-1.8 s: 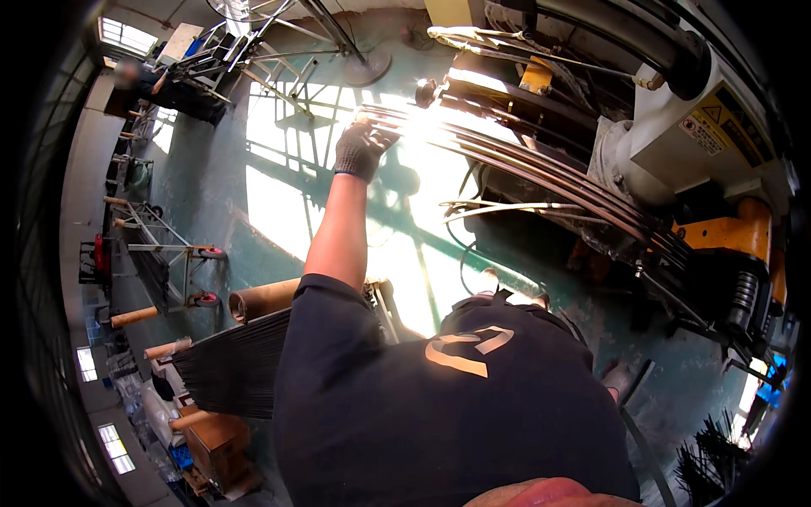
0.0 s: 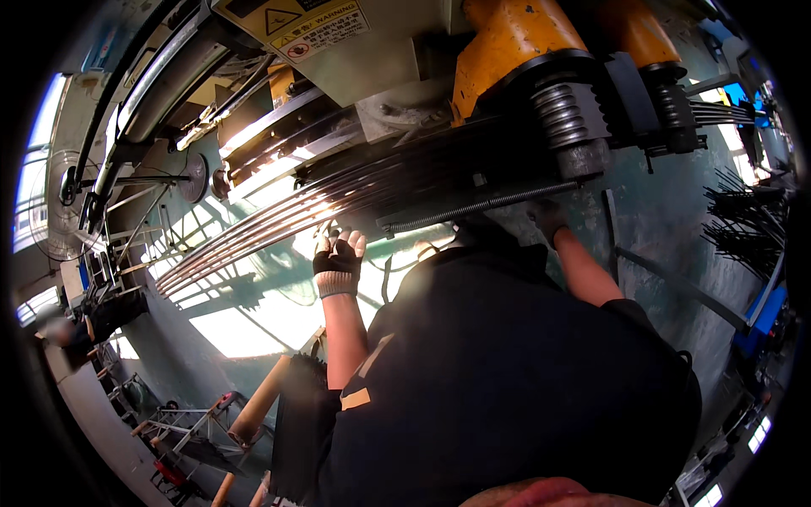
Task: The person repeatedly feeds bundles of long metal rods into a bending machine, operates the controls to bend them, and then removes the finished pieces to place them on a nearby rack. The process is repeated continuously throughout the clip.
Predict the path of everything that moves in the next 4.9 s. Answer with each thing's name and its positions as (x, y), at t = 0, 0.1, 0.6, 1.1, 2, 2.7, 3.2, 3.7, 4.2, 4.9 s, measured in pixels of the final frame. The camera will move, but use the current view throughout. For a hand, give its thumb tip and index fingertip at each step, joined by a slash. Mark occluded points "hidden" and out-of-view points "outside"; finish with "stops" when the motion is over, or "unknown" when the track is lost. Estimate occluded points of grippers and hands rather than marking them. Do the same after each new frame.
bundle of long black metal rods: (424, 162) (424, 162) (444, 132) (414, 132) (524, 37) (544, 29) (544, 24) (536, 20) (502, 12) (501, 47)
left hand: (320, 240)/(335, 228) (312, 237)/(326, 223) (281, 226)/(292, 200) (271, 219)/(275, 195) unknown
right hand: (531, 212)/(533, 209) (532, 220)/(534, 218) (618, 172)/(613, 158) (615, 120)/(608, 106) (600, 100)/(608, 92) (604, 99)/(603, 94) (607, 98)/(602, 96) (606, 95)/(600, 89) (598, 105)/(597, 83) (573, 120)/(586, 102)

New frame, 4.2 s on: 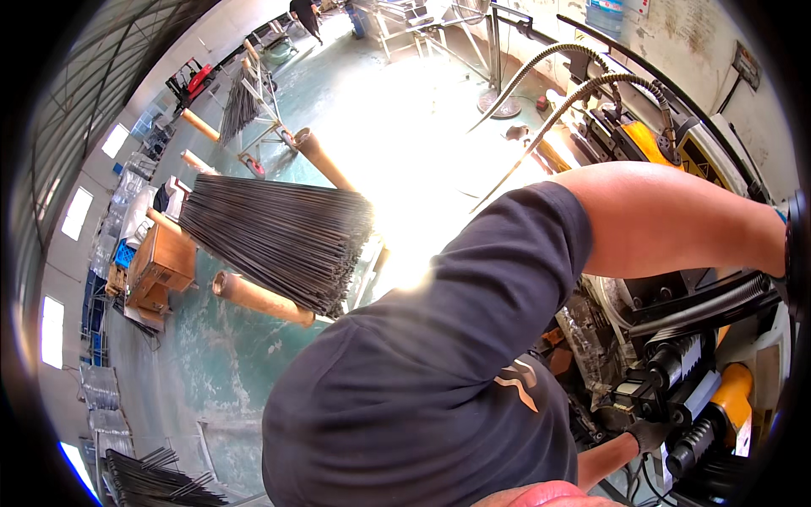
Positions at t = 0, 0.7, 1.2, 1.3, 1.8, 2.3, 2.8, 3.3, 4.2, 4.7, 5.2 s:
bundle of long black metal rods: (710, 308) (699, 315) (689, 320) (686, 319) (530, 402) (369, 460) (230, 506) outside hidden hidden hidden
right hand: (657, 422)/(672, 415) (645, 402)/(659, 408) (667, 410)/(668, 404) (666, 404)/(668, 400) (640, 395)/(651, 394) (458, 323)/(455, 317) (137, 416)/(142, 403) unknown

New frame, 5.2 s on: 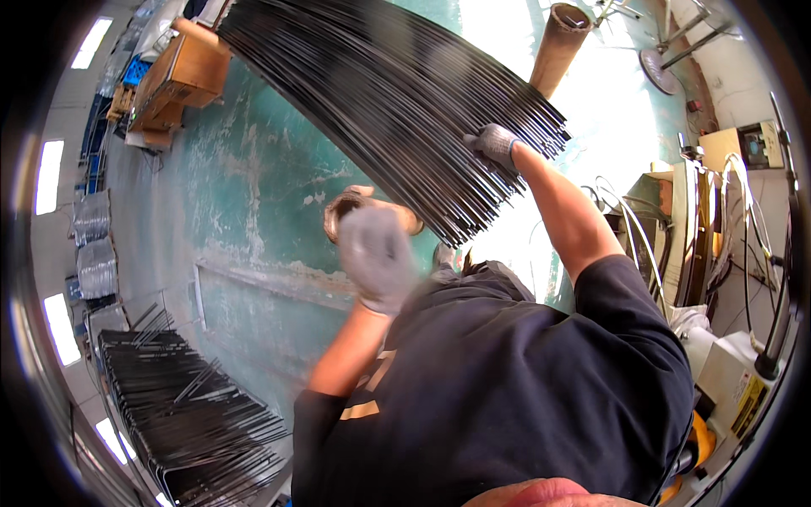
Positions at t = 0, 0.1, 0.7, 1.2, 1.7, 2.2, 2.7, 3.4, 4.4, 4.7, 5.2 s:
bundle of long black metal rods: (399, 95) (400, 107) (467, 251) (561, 363) (647, 422) (679, 409) (677, 401) (678, 401) (682, 383) (699, 350) (698, 296)
left hand: (394, 224)/(399, 219) (446, 237)/(448, 232) (463, 213)/(469, 219) (582, 274)/(589, 264) (725, 323)/(735, 320) (725, 283)/(726, 289) (718, 340)/(712, 346) (718, 327)/(715, 329) (709, 348)/(705, 347) (726, 280)/(726, 285) (713, 115)/(715, 124)
right hand: (464, 143)/(477, 155) (473, 158)/(489, 169) (559, 404)/(560, 415) (561, 455)/(564, 451) (598, 473)/(601, 468) (639, 482)/(641, 478) (640, 469)/(636, 461) (642, 467)/(638, 461) (625, 459)/(624, 464) (606, 450)/(598, 444) (570, 415)/(558, 411)

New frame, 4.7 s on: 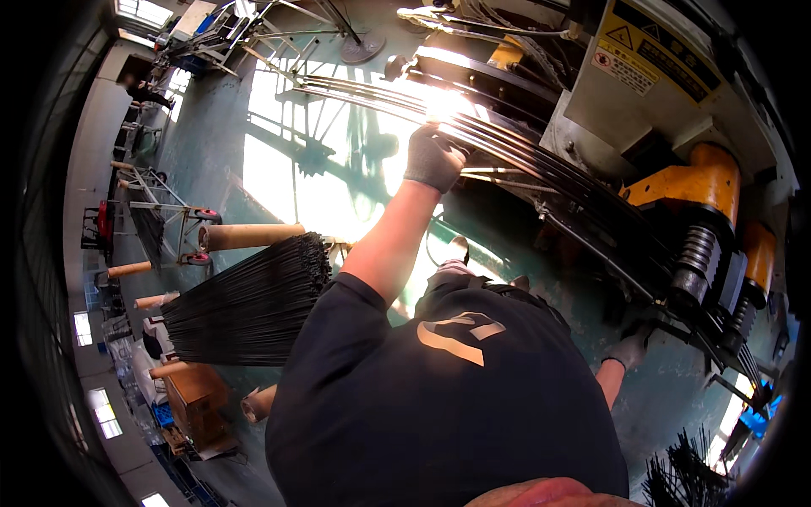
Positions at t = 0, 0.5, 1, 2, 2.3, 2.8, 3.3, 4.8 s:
bundle of long black metal rods: (545, 165) (497, 136) (493, 133) (550, 178) (541, 214) (541, 214) (541, 214) (623, 119)
left hand: (439, 113)/(458, 106) (302, 82)/(314, 78) (327, 93)/(328, 83) (300, 76)/(320, 75) (325, 121)/(345, 122) (454, 178)/(468, 182) (468, 185)/(477, 187) unknown
right hand: (648, 326)/(640, 327) (574, 345)/(561, 355) (567, 330)/(555, 340) (557, 326)/(552, 332) (565, 317)/(569, 317) (594, 301)/(596, 302) (590, 336)/(589, 336) (688, 275)/(705, 272)

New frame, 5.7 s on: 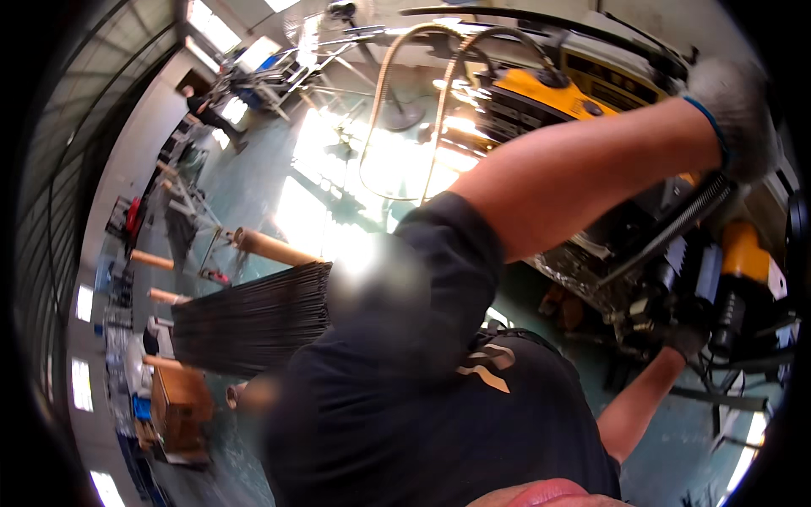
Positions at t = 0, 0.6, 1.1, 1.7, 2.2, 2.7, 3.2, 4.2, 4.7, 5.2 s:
bundle of long black metal rods: (691, 203) (681, 199) (671, 188) (667, 170) (654, 166) (649, 165) (592, 294) (325, 504) hidden hidden
left hand: (752, 143)/(748, 127) (744, 119)/(737, 105) (738, 106)/(726, 90) (725, 110)/(706, 91) (727, 108)/(697, 82) (723, 102)/(693, 81) (509, 386)/(502, 379) outside unknown
right hand: (693, 304)/(690, 302) (693, 301)/(698, 295) (699, 299)/(708, 292) (686, 302)/(688, 291) (689, 288)/(684, 288) (691, 281)/(684, 280) (672, 316)/(671, 311) outside/(206, 502) unknown

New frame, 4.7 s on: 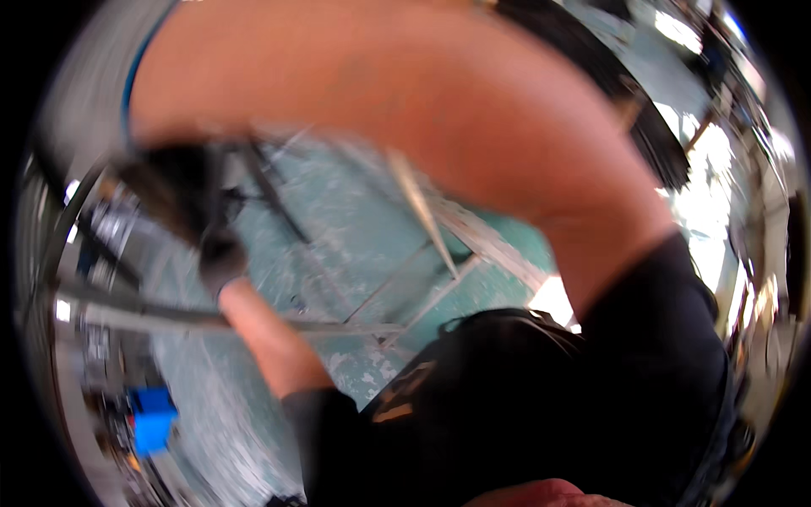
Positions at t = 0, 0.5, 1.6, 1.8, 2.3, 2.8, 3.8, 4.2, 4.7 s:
bundle of long black metal rods: hidden hidden hidden hidden (619, 103) (628, 139) (629, 131) (644, 155) (712, 276)
left hand: (207, 235)/(206, 227) (401, 296)/(401, 298) (604, 82)/(604, 80) (604, 83)/(605, 81) (646, 116)/(650, 113) (632, 137)/(636, 147) (650, 167)/(648, 169) (662, 149)/(663, 154) (725, 207)/(725, 209)
right hand: (131, 110)/(130, 100) (582, 172)/(592, 161) (625, 138)/(626, 140) (627, 140)/(629, 143) (643, 142)/(649, 158) (668, 220)/(670, 232) (659, 196)/(663, 201) (671, 329)/(675, 326) (678, 397)/(683, 389)

